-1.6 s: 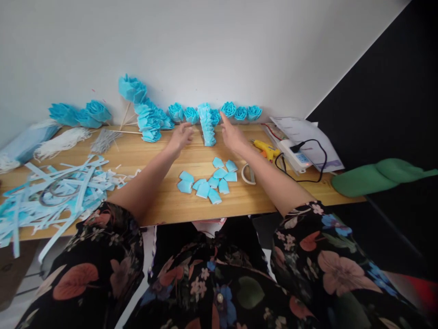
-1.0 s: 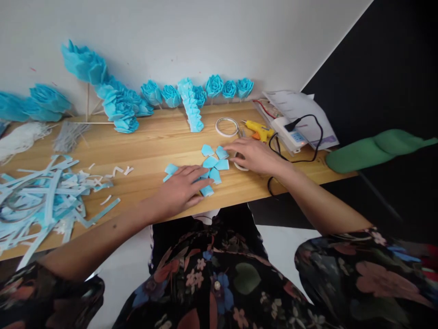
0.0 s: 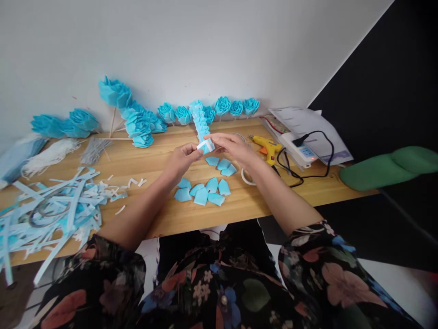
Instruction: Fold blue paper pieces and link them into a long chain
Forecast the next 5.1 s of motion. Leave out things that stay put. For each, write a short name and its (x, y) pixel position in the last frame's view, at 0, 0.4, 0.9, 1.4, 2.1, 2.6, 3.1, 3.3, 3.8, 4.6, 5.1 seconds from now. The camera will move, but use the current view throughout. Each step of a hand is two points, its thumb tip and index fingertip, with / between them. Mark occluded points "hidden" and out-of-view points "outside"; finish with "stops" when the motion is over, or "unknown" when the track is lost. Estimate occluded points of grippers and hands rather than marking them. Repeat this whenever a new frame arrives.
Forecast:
left hand: (206, 151)/(199, 156) (199, 145)/(196, 151) (208, 155)/(201, 158) (201, 148)/(197, 155) (211, 159)/(203, 164) (202, 150)/(196, 158) (201, 147)/(195, 152) (200, 151)/(200, 153) (202, 153)/(201, 154) (201, 151)/(201, 156) (205, 148)/(198, 158)
right hand: (209, 140)/(203, 142) (203, 154)/(199, 147) (203, 150)/(205, 151) (204, 144)/(209, 153) (205, 146)/(209, 153) (207, 142)/(208, 151) (208, 144)/(207, 151) (205, 148)/(204, 153) (204, 151)/(202, 155) (205, 152)/(204, 156) (205, 147)/(207, 154)

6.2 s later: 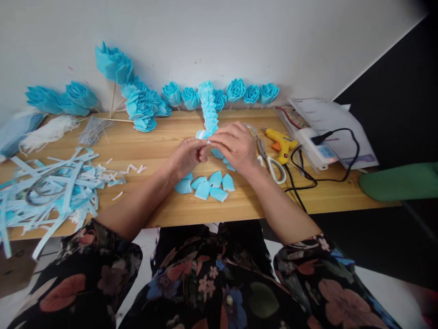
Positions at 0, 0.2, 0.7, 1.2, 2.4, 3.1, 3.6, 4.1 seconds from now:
blue paper petal: (203, 135) (203, 136) (203, 134) (209, 134) (212, 142) (211, 137) (210, 143) (210, 144)
right hand: (210, 142)/(206, 141) (210, 142)/(207, 143) (219, 129)/(210, 125) (213, 140)/(218, 146) (217, 129)/(215, 141) (214, 138)/(213, 140) (212, 142)/(210, 147) (212, 143)/(209, 146)

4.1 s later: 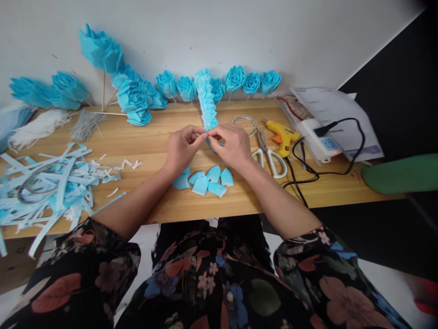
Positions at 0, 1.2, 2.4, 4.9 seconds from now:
small white tape backing strip: hidden (206, 126) hidden (107, 110)
right hand: (210, 136)/(207, 140) (212, 128)/(211, 131) (209, 133)/(208, 140) (170, 109)/(151, 90)

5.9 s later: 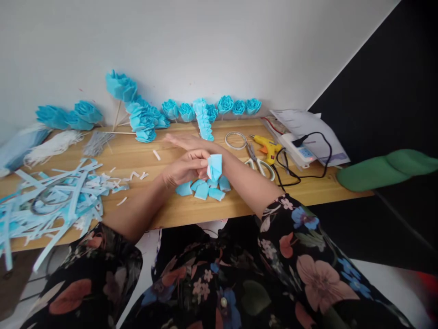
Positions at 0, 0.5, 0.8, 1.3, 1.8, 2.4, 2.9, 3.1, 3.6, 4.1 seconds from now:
blue paper petal: (214, 166) (205, 136) (212, 132) (206, 131) (210, 135) (209, 137) (206, 139) (206, 139) (205, 138) (207, 141)
left hand: (212, 162)/(206, 166) (201, 136)/(196, 144) (190, 120)/(190, 129) (148, 170)/(146, 171) (138, 198)/(139, 199) (208, 142)/(202, 148) (204, 143)/(198, 150) (205, 143)/(200, 151) (202, 141)/(197, 148) (205, 146)/(202, 150)
right hand: (166, 140)/(165, 142) (210, 130)/(211, 140) (212, 133)/(216, 139) (204, 131)/(210, 137) (211, 134)/(213, 139) (211, 139)/(212, 144) (208, 145)/(212, 149) (209, 145)/(213, 151) (211, 141)/(212, 144) (207, 147)/(210, 154)

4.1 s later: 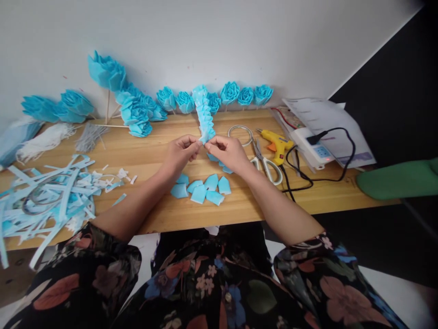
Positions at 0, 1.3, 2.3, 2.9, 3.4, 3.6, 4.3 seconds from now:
right hand: (205, 145)/(209, 152) (205, 142)/(208, 152) (206, 148)/(203, 128) (208, 144)/(206, 126) (211, 135)/(211, 136) (208, 143)/(209, 147) (208, 146)/(205, 149)

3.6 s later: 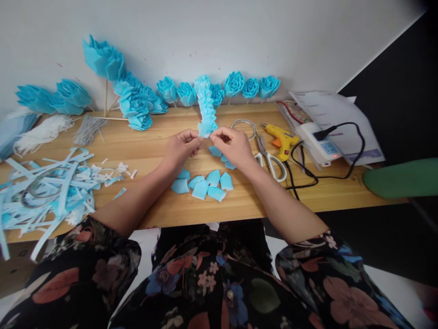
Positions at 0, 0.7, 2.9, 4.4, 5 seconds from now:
blue paper petal: (205, 131) (206, 135) hidden (238, 102) (232, 109)
right hand: (211, 137)/(211, 142) (210, 141)/(207, 143) (164, 104)/(151, 95) (241, 102)/(246, 110) (236, 107)/(240, 115)

